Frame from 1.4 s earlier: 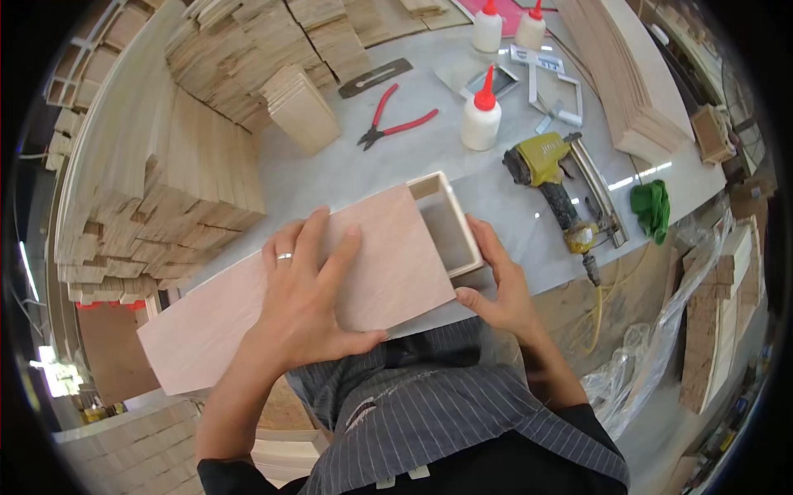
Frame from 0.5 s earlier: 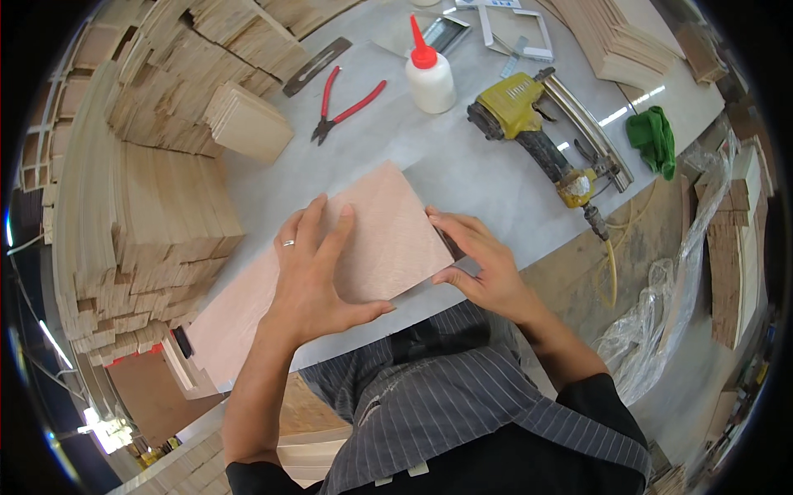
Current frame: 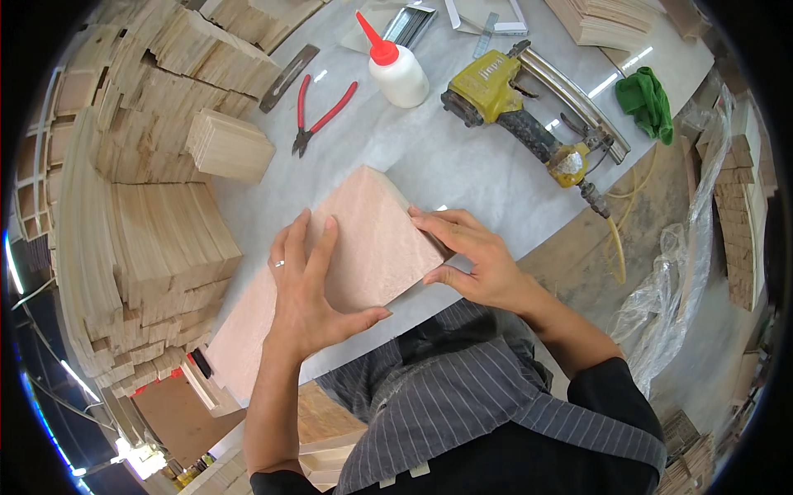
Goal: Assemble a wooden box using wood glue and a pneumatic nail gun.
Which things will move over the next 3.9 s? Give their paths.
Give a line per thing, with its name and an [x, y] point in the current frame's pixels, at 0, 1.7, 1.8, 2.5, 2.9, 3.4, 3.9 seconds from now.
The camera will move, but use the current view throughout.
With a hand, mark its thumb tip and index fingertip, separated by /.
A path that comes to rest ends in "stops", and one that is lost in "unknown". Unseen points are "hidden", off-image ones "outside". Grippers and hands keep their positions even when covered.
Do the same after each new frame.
pinkish plywood panel: [316, 278] [317, 279] [317, 282] [310, 298] stops
yellow pneumatic nail gun: [520, 109] [520, 109] [520, 109] [460, 131] [443, 137] [446, 140] [509, 220]
left hand: [380, 314]/[335, 223] [380, 308]/[333, 226] [380, 307]/[333, 225] [398, 290]/[351, 214] stops
right hand: [424, 284]/[416, 217] [459, 240]/[461, 169] [472, 206]/[483, 135] [473, 182]/[467, 126] [460, 184]/[452, 133] [468, 194]/[464, 142] [515, 268]/[520, 222]

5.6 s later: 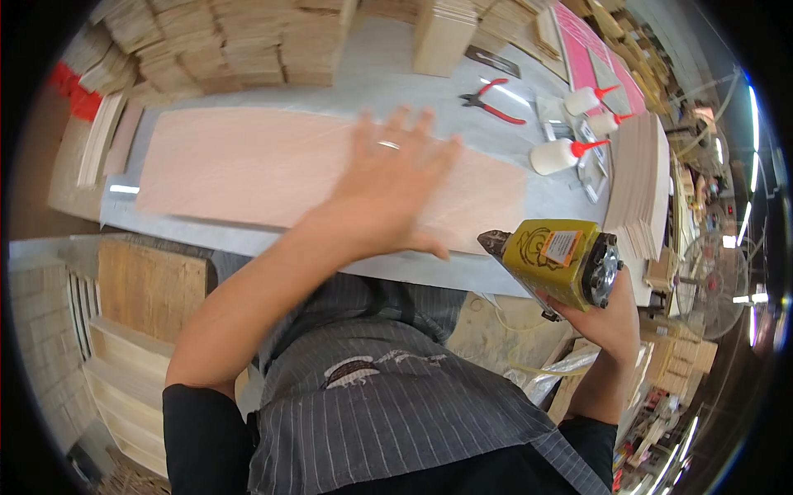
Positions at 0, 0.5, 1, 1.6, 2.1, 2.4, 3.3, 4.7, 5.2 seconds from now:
pinkish plywood panel: [335, 176] [309, 147] [300, 141] [307, 133] [310, 133] [306, 137] [268, 138] [237, 155] [259, 143]
long wooden box frame: hidden [301, 187] [292, 184] [307, 173] [309, 174] [306, 176] [275, 181] [245, 196] [264, 183]
yellow pneumatic nail gun: [555, 262] [495, 233] [503, 221] [520, 185] [510, 178] [502, 178] [361, 133] [354, 138] [326, 117]
left hand: [432, 243]/[453, 136] [195, 197]/[154, 165] [195, 189]/[162, 169] [197, 181]/[169, 157] [201, 178]/[172, 152] [196, 181]/[166, 156] [201, 181]/[167, 156] [189, 194]/[166, 167] [199, 189]/[172, 159]
right hand: [544, 295]/[558, 268] [488, 277]/[501, 240] [496, 265]/[506, 219] [506, 221]/[519, 187] [500, 220]/[510, 179] [497, 214]/[496, 171] [365, 184]/[369, 126] [363, 184]/[360, 132] [336, 168]/[339, 110]

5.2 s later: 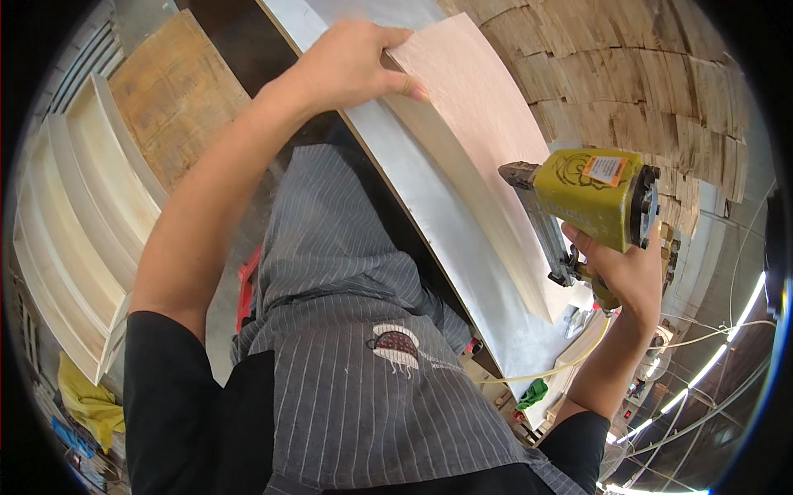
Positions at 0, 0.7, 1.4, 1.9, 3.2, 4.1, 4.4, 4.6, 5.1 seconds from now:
pinkish plywood panel: [489, 130] [494, 137] [492, 159] [487, 161] [497, 173] [498, 190] [496, 191] [496, 190] [500, 201]
long wooden box frame: [471, 161] [474, 167] [478, 180] [477, 177] [490, 186] [492, 199] [491, 200] [490, 200] [496, 205]
yellow pneumatic nail gun: [585, 203] [546, 119] [549, 147] [550, 162] [566, 109] [588, 151] [588, 150] [587, 152] [604, 186]
left hand: [418, 97]/[403, 41] [426, 96]/[425, 57] [428, 170]/[416, 146] [430, 176]/[400, 171] [465, 123]/[434, 133] [496, 120]/[488, 117] [501, 114]/[492, 114] [500, 114]/[493, 115] [491, 116]/[485, 118]
right hand: [569, 233]/[586, 203] [535, 157]/[544, 117] [537, 194]/[546, 147] [544, 208]/[563, 169] [555, 138]/[562, 114] [576, 174]/[585, 163] [575, 171]/[582, 160] [573, 177]/[582, 162] [589, 205]/[595, 195]

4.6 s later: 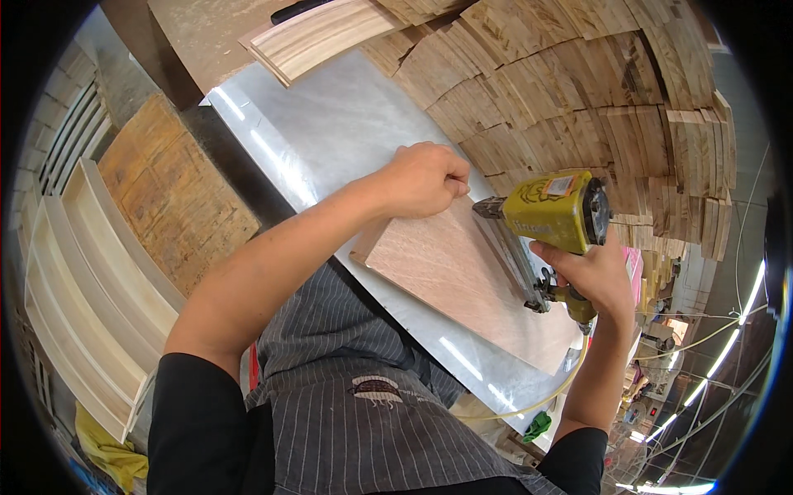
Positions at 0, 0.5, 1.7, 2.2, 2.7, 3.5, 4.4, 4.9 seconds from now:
pinkish plywood panel: [461, 270] [467, 278] [475, 281] [478, 279] [475, 278] [467, 287] [451, 283] [460, 291]
long wooden box frame: [456, 280] [463, 282] [474, 284] [477, 281] [474, 281] [466, 289] [450, 285] [459, 292]
yellow pneumatic nail gun: [551, 218] [572, 248] [569, 269] [569, 269] [569, 267] [582, 323] [575, 309] [594, 336]
left hand: [460, 190]/[454, 191] [451, 194]/[446, 195] [490, 238]/[489, 237] [444, 318]/[488, 265] [445, 321]/[484, 268] [431, 349]/[480, 286] [466, 349]/[503, 308] [474, 365]/[528, 316]
right hand: [535, 250]/[548, 227] [556, 272]/[564, 257] [557, 295]/[565, 277] [554, 295]/[563, 279] [554, 295]/[565, 277] [568, 340]/[580, 328] [561, 329]/[571, 312] [580, 349]/[588, 342]

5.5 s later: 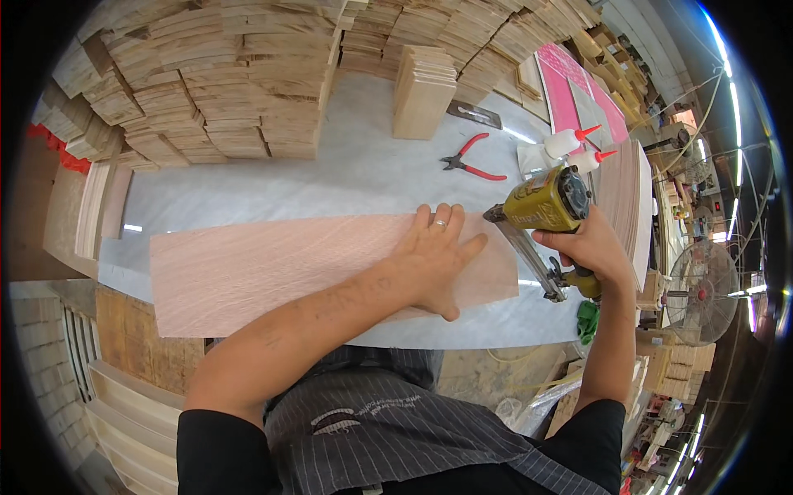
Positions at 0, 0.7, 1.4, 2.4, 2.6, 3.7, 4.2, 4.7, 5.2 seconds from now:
pinkish plywood panel: [341, 270] [347, 274] hidden [138, 387] [137, 378] [134, 379] [134, 379] [134, 379] [139, 372]
long wooden box frame: [341, 272] [341, 270] [44, 251] [153, 353] [150, 350] [143, 351] [144, 358] [148, 359] [154, 361]
yellow pneumatic nail gun: [545, 210] [590, 242] [555, 311] hidden hidden hidden hidden [512, 303] [512, 303]
long open wooden box: [136, 402] [136, 402] [136, 402] [136, 402] [136, 402] [151, 403] stops
left hand: [446, 308]/[478, 238] [349, 328]/[375, 231] unknown
right hand: [537, 241]/[546, 224] [567, 243]/[575, 246] [508, 274]/[535, 242] [235, 385]/[212, 360] [255, 367]/[236, 344] [291, 345]/[276, 326] [294, 336]/[279, 322] [288, 357]/[271, 351] [329, 362]/[333, 357]

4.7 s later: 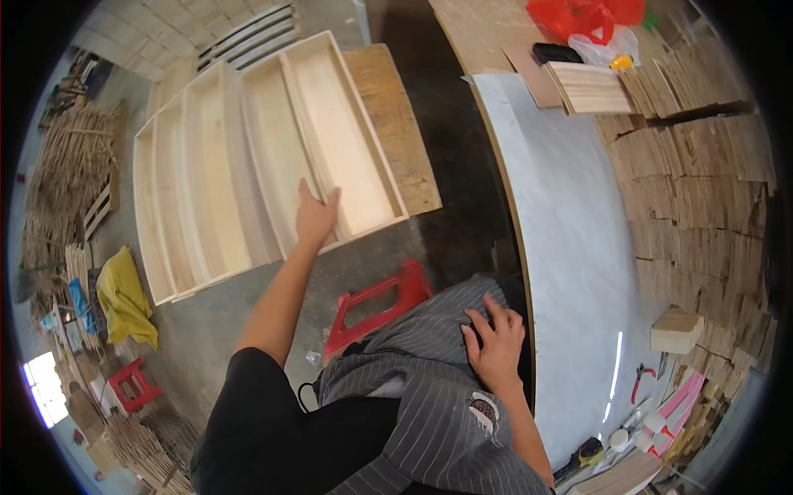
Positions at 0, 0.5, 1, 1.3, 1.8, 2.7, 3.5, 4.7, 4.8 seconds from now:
pinkish plywood panel: [341, 142] [350, 142] [345, 131] [306, 124] [149, 186] [166, 198] hidden hidden hidden
long wooden box frame: [343, 139] [347, 143] [352, 129] [322, 121] [129, 211] [119, 233] [172, 262] stops
long open wooden box: [283, 148] [288, 153] [290, 140] [240, 134] [94, 213] [105, 243] [116, 251] stops
left hand: [335, 191]/[299, 183] [332, 191]/[315, 197] [326, 174]/[312, 188] [286, 152]/[265, 171] [138, 229]/[132, 230] [166, 236]/[157, 240] [145, 246]/[138, 231] unknown
right hand: [473, 327]/[476, 311] [479, 362]/[485, 363] [479, 354]/[485, 353] [476, 344]/[483, 343] [486, 331]/[492, 330] [488, 331]/[492, 329] [461, 306]/[466, 298] [632, 358]/[650, 378] [617, 366]/[641, 385]

